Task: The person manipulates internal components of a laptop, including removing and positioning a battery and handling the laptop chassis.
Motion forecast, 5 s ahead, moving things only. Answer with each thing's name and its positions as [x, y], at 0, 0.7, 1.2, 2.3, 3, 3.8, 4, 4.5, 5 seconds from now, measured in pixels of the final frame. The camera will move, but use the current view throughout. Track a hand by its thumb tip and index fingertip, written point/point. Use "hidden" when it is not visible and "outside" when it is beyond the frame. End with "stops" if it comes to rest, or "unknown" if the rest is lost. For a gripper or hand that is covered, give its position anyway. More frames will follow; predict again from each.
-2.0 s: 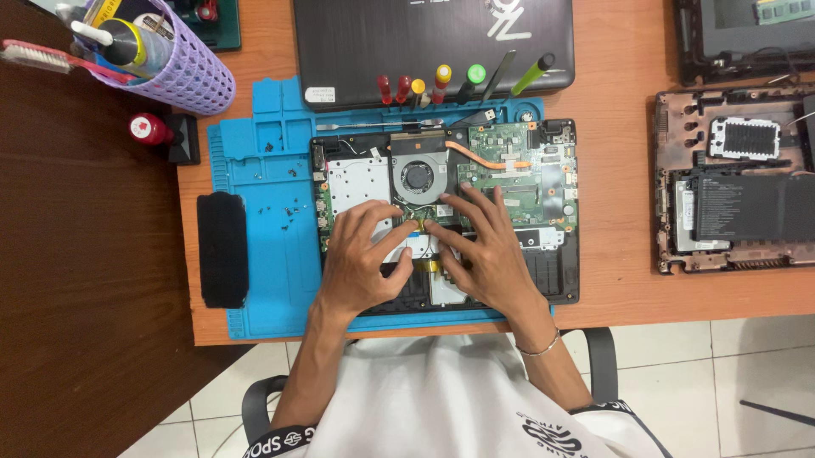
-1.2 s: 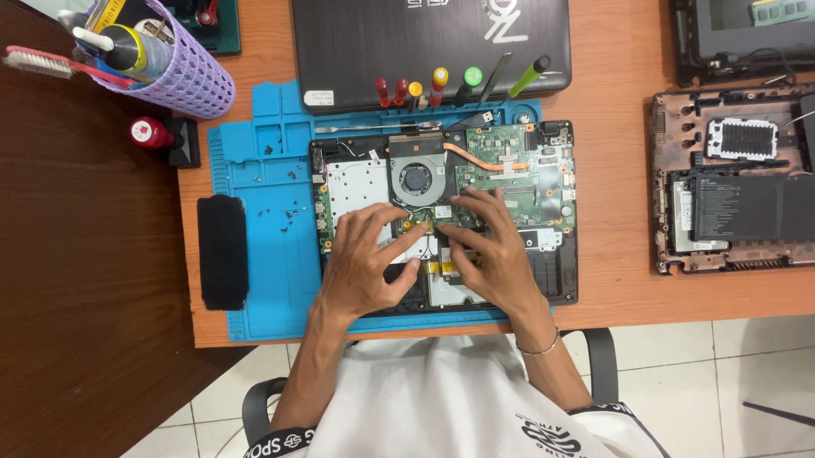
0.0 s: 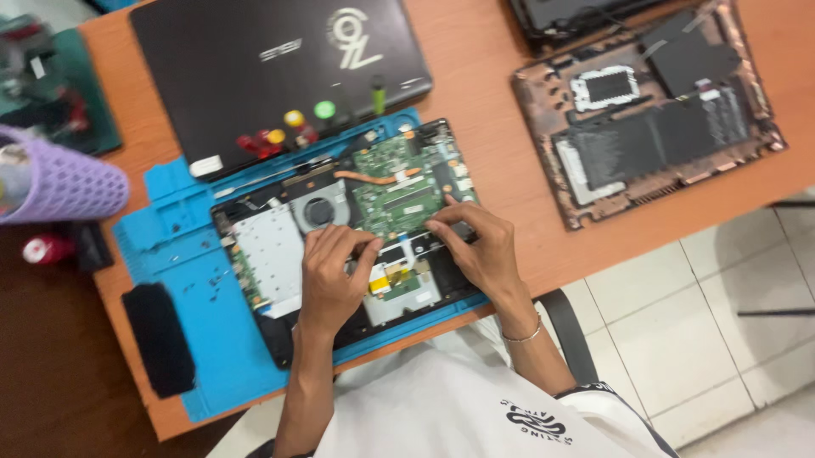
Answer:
black laptop battery: [660, 137] [660, 137] [660, 156] [638, 160] [498, 185] [383, 281] stops
left hand: [379, 242]/[371, 246] [517, 204]/[509, 208] [595, 184]/[602, 147] [589, 149]/[576, 125] [428, 196]/[419, 168] [288, 322]/[281, 308] [284, 327]/[279, 315] [287, 322]/[283, 310] [295, 320]/[284, 306]
right hand: [432, 221]/[435, 219] [593, 205]/[595, 206] [700, 152]/[725, 145] [758, 149]/[776, 127] [602, 163]/[609, 144] [465, 240]/[466, 221] [460, 244]/[459, 228] [458, 239]/[460, 224] [459, 236]/[463, 220]

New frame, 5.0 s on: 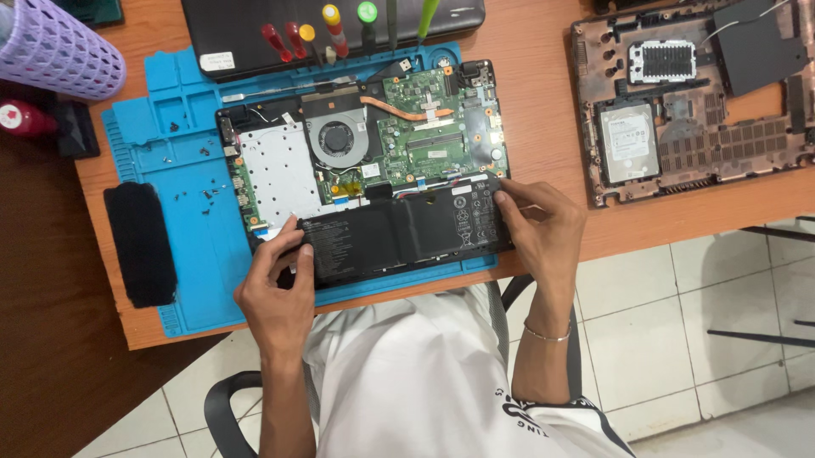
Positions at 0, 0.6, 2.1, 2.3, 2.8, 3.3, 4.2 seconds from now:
left hand: [307, 251]/[298, 234] [303, 247]/[296, 232] [297, 235]/[282, 219] [297, 235]/[280, 218] [302, 233]/[288, 215] [304, 244]/[283, 218] [349, 236]/[346, 220]
right hand: [499, 193]/[506, 177] [497, 192]/[503, 177] [493, 205]/[500, 182] [494, 205]/[501, 184] [492, 207]/[499, 188] [472, 200]/[474, 180] [462, 199]/[465, 175]

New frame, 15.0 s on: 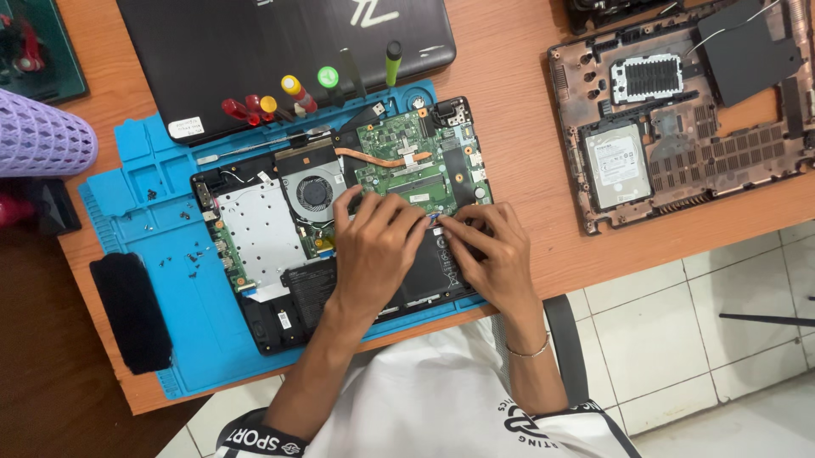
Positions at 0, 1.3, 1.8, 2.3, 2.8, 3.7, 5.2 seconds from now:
small silver and black metal shield: [646, 79] [646, 79] [646, 79] [646, 79] [646, 79] [646, 79] [683, 76]
black cover panel with silver underside: [746, 53] [746, 53] [746, 53] [746, 53] [746, 53] [746, 53] [742, 106]
left hand: [427, 221]/[419, 217] [427, 219]/[421, 216] [427, 219]/[420, 215] [425, 218]/[418, 213] [435, 210]/[428, 215] [667, 130]/[680, 92] [692, 70]/[686, 58]
right hand: [449, 234]/[442, 215] [448, 232]/[443, 214] [442, 217]/[442, 206] [441, 214]/[445, 203] [489, 197]/[497, 200] [740, 136]/[780, 114] [727, 143]/outside

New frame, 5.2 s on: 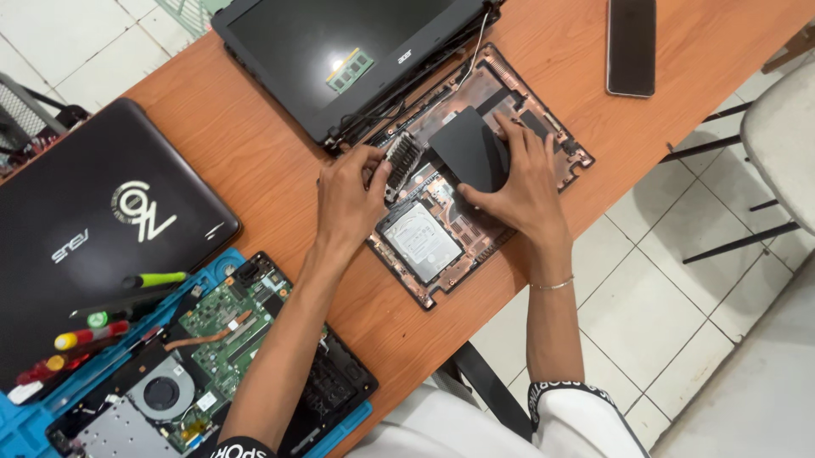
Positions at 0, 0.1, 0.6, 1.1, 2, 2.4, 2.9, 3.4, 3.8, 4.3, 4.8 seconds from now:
small silver and black metal shield: [401, 162] [388, 160] [266, 207] [266, 205] [254, 185] [265, 191] [267, 188] [258, 184] stops
black cover panel with silver underside: [471, 151] [458, 158] [352, 203] [329, 220] [305, 221] [305, 240] [321, 248] [320, 251] [312, 245] stops
copper-lined laptop bottom case: [461, 176] [461, 176] [461, 176] [461, 176] [461, 176] [461, 176] [461, 176] [461, 176] [461, 176] [428, 172] [441, 186]
left hand: [386, 167]/[382, 158] [372, 167]/[368, 161] [248, 217]/[239, 199] [239, 217]/[241, 207] [261, 204]/[261, 194] [274, 211]/[273, 210] [272, 213]/[276, 206] [279, 212]/[272, 204] [329, 240]/[324, 222] [368, 266]/[346, 239] [378, 268]/[354, 241]
right hand: [460, 193]/[497, 113] [450, 201]/[482, 123] [353, 250]/[354, 180] [326, 268]/[332, 205] [333, 233]/[328, 205] [333, 241]/[326, 224] [344, 248]/[341, 229] [351, 249]/[347, 221] [420, 207]/[421, 203] [522, 105]/[531, 83] [547, 124]/[545, 109]

